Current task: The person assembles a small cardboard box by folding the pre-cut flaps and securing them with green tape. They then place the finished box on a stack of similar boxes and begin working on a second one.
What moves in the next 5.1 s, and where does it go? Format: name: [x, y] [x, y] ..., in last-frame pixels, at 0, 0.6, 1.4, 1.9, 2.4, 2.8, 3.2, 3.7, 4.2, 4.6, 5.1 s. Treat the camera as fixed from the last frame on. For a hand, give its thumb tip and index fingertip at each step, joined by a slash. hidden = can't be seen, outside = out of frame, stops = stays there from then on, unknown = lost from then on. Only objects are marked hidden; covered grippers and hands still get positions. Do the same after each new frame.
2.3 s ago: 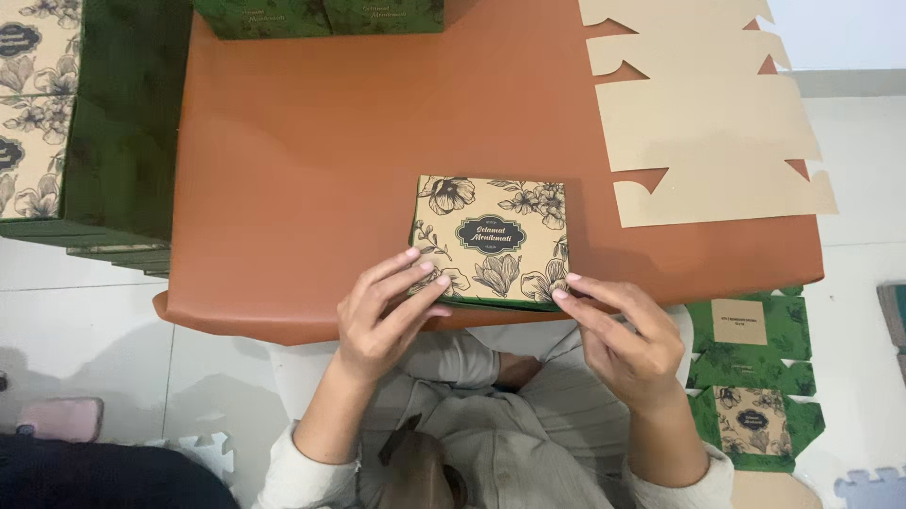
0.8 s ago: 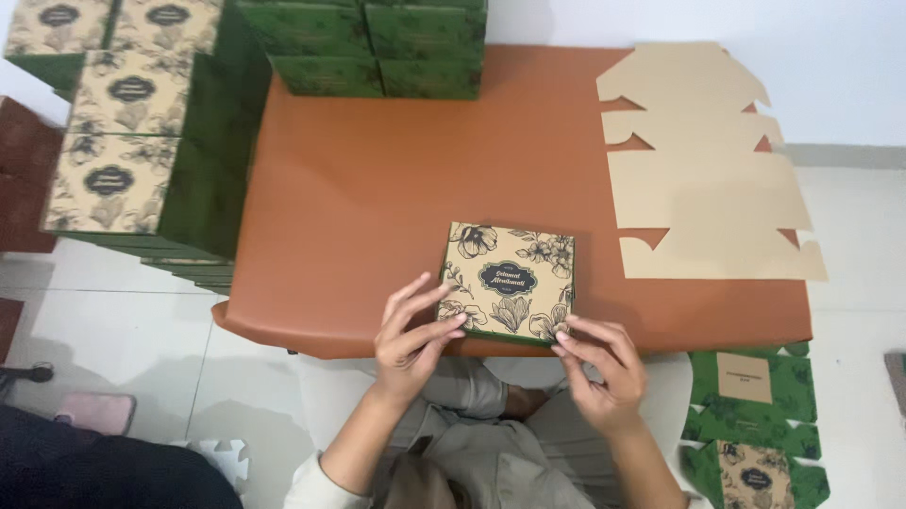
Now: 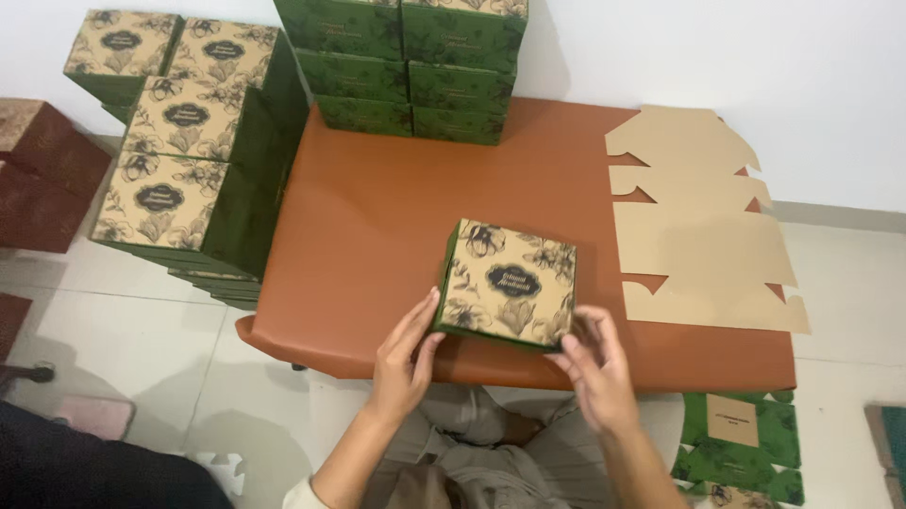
green box with floral tan lid: [508, 284] outside outside outside hidden hidden hidden hidden hidden hidden hidden
flat die-cut cardboard box blank: [694, 223] [694, 223] [694, 223] [694, 223] [714, 231] [719, 224] [701, 241] [548, 318] [503, 307] [520, 281] [515, 278]
left hand: [437, 334]/[437, 298] [421, 299]/[422, 275] [420, 298]/[423, 277] [425, 300]/[427, 278] [444, 321]/[444, 281] [444, 314]/[442, 274] [443, 316]/[442, 275] [416, 320]/[417, 281] [472, 351]/[472, 292] [489, 322]/[492, 276] [513, 397]/[520, 333]
right hand: [564, 338]/[573, 317] outside outside [427, 156]/[429, 92] [640, 342]/[663, 292] [642, 320]/[648, 293] [590, 377]/[611, 317] [605, 444]/[587, 441] [638, 387]/[622, 377] [544, 404]/[556, 331] [528, 394]/[529, 336]

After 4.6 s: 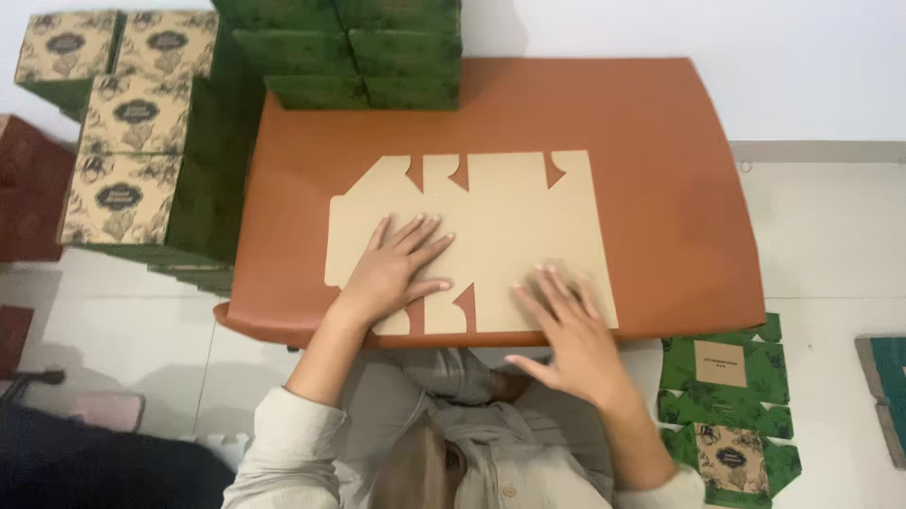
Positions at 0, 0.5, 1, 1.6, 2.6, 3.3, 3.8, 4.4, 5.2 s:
flat die-cut cardboard box blank: [470, 243] [463, 243] [467, 241] [431, 258] [429, 251] [428, 245] [432, 242] stops
left hand: [450, 288]/[451, 242] [479, 357]/[480, 295] [466, 348]/[469, 294] [440, 357]/[443, 302] [454, 317]/[442, 275] [450, 298]/[427, 256] [448, 300]/[429, 255] [456, 315]/[471, 309] [514, 312]/[528, 296]
right hand: [509, 361]/[515, 290] [494, 353]/[490, 298] [480, 352]/[475, 301] [499, 353]/[490, 309] [506, 278]/[518, 257] [460, 286]/[503, 227] [543, 285]/[558, 246] [568, 324]/[545, 303] [538, 283]/[588, 234]

